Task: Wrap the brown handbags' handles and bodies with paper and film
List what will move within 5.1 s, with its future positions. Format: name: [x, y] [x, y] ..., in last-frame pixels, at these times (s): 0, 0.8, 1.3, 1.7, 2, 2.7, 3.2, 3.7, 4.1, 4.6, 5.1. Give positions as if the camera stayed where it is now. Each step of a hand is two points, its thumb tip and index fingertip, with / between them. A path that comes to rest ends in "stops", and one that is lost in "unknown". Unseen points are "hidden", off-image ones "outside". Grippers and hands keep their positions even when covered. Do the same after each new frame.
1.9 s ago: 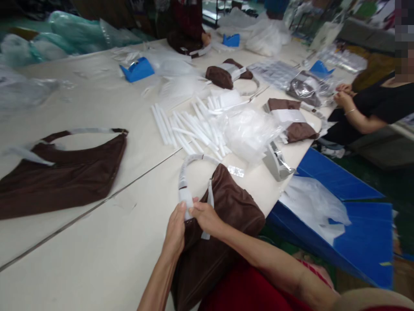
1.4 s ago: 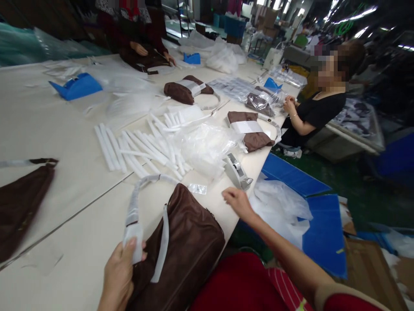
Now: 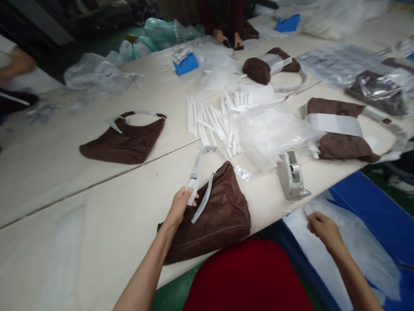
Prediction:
brown handbag: [212, 214] [205, 218] [209, 215] [213, 211] [212, 209] [205, 208] [201, 208] [193, 203] [189, 207] [188, 210] [190, 211]
small white foam wrap: [191, 192] [187, 197] [183, 196] [186, 197] [187, 191] hidden hidden hidden hidden hidden hidden
piece of clear tape: [307, 212] [187, 192] hidden hidden hidden hidden hidden hidden hidden hidden hidden
left hand: [195, 187]/[195, 193] [187, 192]/[192, 196] [184, 192]/[190, 195] [186, 190]/[193, 191] [188, 187]/[194, 188] [138, 193]/[149, 191] [166, 200]/[167, 198] [180, 190]/[179, 181] [169, 176]/[180, 171] [192, 178]/[194, 173] [190, 178]/[195, 176]
right hand: [305, 212]/[308, 219] [188, 190]/[198, 196] [185, 192]/[191, 197] [184, 190]/[187, 191] [190, 184]/[190, 192] unknown

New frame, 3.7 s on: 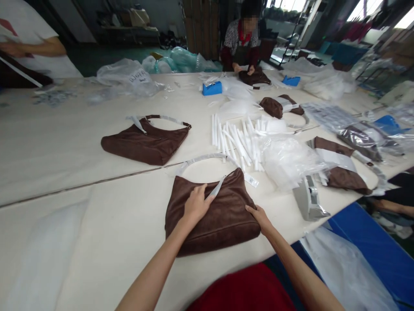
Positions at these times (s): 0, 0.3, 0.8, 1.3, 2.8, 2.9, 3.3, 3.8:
brown handbag: [213, 213] [209, 217] [207, 220] [208, 222] [248, 185] stops
long white foam strip: hidden hidden hidden hidden hidden hidden [353, 307] [330, 258]
left hand: [208, 196]/[205, 187] [195, 181]/[204, 178] [215, 187]/[216, 182] [212, 187]/[216, 186] unknown
right hand: [246, 206]/[246, 208] [256, 217]/[254, 222] [226, 177]/[226, 178] [225, 174]/[224, 176] [349, 298]/[344, 290] [350, 301]/[349, 295] [333, 289]/[336, 282] [341, 276]/[337, 251]

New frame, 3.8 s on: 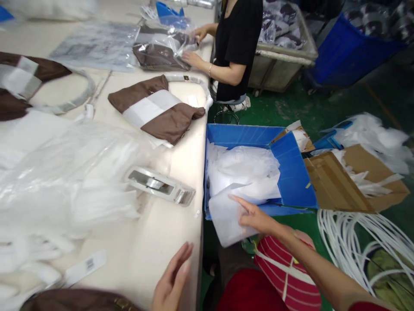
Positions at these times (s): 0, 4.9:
brown handbag: [81, 302] outside
long white foam strip: [230, 214] outside
right hand: [241, 221]/[230, 197] outside

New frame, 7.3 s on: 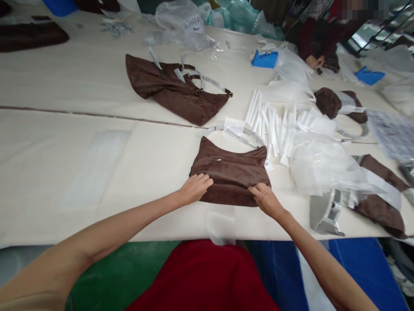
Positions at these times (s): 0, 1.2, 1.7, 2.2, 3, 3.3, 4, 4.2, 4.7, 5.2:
translucent white foam sheet: [97, 167] [97, 167] [96, 159] [124, 162] [165, 207] [172, 209] [201, 212] [204, 213] [226, 218] [234, 202]
left hand: [206, 188]/[208, 188] [218, 200]/[224, 187] [115, 167]/[115, 167] [122, 167]/[126, 168] [138, 175]/[136, 176] [160, 181]/[148, 180] [224, 200]/[224, 200] [224, 198]/[224, 197] [229, 198]/[235, 189] [234, 188]/[233, 188]

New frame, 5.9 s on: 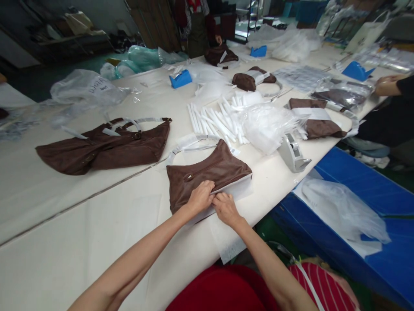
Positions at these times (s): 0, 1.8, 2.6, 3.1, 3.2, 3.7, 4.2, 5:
brown handbag: [207, 179] [206, 185] [204, 181] [206, 180] [206, 180] [209, 183] [207, 184] [210, 190]
translucent white foam sheet: [223, 194] hidden [230, 192] [234, 193] [233, 193] hidden hidden hidden
white foam stick: hidden hidden [235, 199] [234, 186] [234, 186] hidden hidden hidden
right hand: [214, 205]/[209, 204] [221, 127]/[220, 127] [220, 211]/[225, 216] [196, 206]/[195, 207] [200, 213]/[200, 216] [234, 208]/[223, 195] [230, 201]/[224, 196] [200, 153]/[202, 152]

